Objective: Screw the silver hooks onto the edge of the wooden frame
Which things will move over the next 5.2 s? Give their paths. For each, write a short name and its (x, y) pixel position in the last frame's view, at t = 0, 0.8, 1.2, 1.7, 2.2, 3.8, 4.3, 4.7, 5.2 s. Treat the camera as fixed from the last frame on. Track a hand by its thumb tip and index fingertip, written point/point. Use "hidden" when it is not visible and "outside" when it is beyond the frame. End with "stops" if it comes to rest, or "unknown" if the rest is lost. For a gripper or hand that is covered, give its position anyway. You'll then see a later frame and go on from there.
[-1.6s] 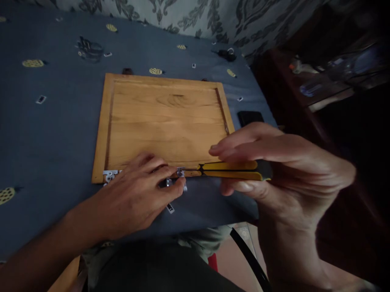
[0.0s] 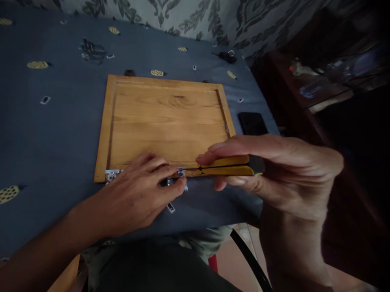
yellow and black screwdriver: (211, 168) (211, 168) (212, 161) (210, 168) (211, 170) (233, 163) (219, 165) (214, 170) (209, 168)
right hand: (217, 180)/(216, 142) (206, 179)/(200, 164) (203, 163)/(211, 151) (192, 186)/(200, 168) (220, 184)/(209, 146) (252, 159)/(249, 149) (219, 167)/(223, 150) (217, 174)/(209, 158) unknown

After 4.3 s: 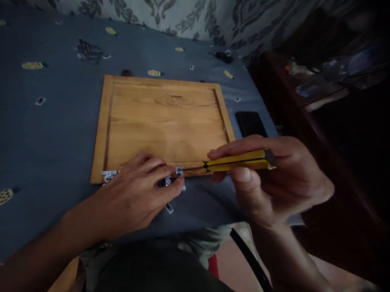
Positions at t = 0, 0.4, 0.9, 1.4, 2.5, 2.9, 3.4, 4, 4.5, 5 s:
yellow and black screwdriver: (216, 165) (211, 169) (204, 168) (207, 167) hidden (214, 170) (203, 171) (196, 174) (197, 176) (216, 182)
right hand: (216, 167)/(219, 150) (214, 174)/(206, 158) unknown

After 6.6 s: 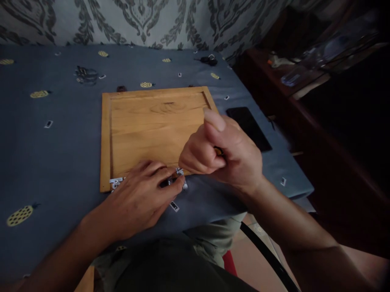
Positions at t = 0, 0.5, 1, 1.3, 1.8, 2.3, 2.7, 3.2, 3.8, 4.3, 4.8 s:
yellow and black screwdriver: (198, 161) (191, 164) (185, 166) (183, 167) (183, 166) (204, 164) (197, 164) (201, 165) (187, 159) (202, 166) hidden

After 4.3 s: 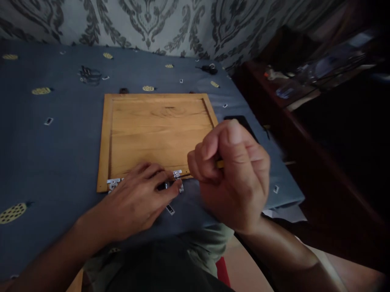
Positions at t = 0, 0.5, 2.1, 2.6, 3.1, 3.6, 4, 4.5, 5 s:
yellow and black screwdriver: (200, 171) (252, 183) (223, 157) (221, 158) (226, 162) stops

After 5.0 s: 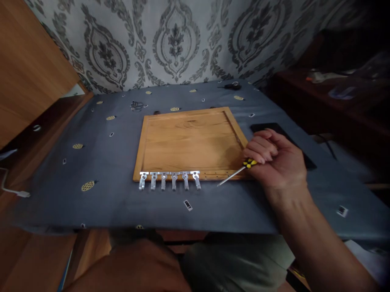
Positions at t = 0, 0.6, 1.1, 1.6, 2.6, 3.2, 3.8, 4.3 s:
yellow and black screwdriver: (247, 165) (247, 165) (247, 165) (247, 166) (248, 163) (249, 166) (243, 164) (181, 153)
left hand: outside/(189, 289) (175, 191)/(172, 177) (176, 187)/(172, 179) (167, 189)/(161, 173) (174, 198)/(167, 180) (176, 190)/(171, 172) (176, 188)/(171, 178) (178, 191)/(172, 178)
right hand: (262, 136)/(278, 138) (261, 134)/(276, 137) (259, 134)/(277, 137) (261, 136)/(276, 138) (260, 131)/(274, 140) (258, 134)/(274, 139) (260, 123)/(276, 132) (189, 102)/(194, 128)

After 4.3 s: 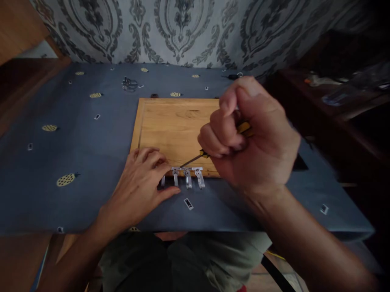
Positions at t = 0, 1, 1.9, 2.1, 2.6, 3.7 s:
yellow and black screwdriver: (204, 153) (187, 152) (173, 163) (176, 161) (237, 166) (268, 170)
right hand: (228, 78)/(238, 119) (184, 97)/(193, 134) (186, 90)/(183, 125) (181, 96)/(180, 124) unknown

